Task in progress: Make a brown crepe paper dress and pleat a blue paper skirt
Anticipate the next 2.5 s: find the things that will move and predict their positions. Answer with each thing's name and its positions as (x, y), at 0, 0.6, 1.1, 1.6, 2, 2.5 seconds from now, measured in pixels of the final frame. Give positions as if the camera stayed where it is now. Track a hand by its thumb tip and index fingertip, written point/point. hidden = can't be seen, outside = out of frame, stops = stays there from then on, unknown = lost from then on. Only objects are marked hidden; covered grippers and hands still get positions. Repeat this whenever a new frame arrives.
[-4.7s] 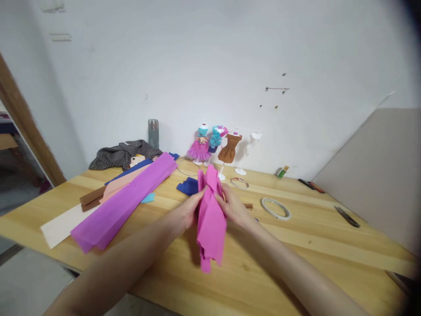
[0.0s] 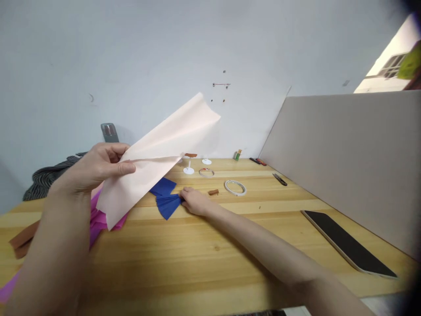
pale cream crepe paper sheet: (158, 158) (173, 164) (185, 228) (184, 228) (182, 223) (181, 225)
pleated blue paper piece: (168, 205) (187, 197) (206, 193) (206, 193) (201, 193) (176, 184)
small brown paper scrap: (213, 192) (219, 191) (224, 191) hidden hidden hidden
left hand: (136, 167)/(134, 165) (134, 181)/(135, 177) (163, 222)/(164, 223) (175, 222)/(177, 222) (175, 218)/(176, 221) (176, 230)/(178, 232)
right hand: (184, 201)/(181, 200) (195, 192)/(193, 189) (218, 190)/(216, 186) (229, 190)/(229, 189) (207, 189)/(207, 188) (196, 183)/(191, 181)

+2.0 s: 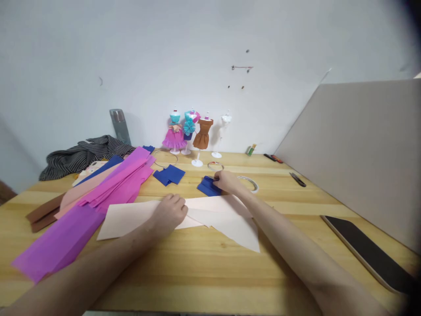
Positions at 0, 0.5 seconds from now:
pleated blue paper piece: (209, 186) (183, 176)
left hand: (181, 210)/(182, 213) (181, 222)/(183, 224)
right hand: (215, 182)/(215, 182) (204, 176)/(199, 174)

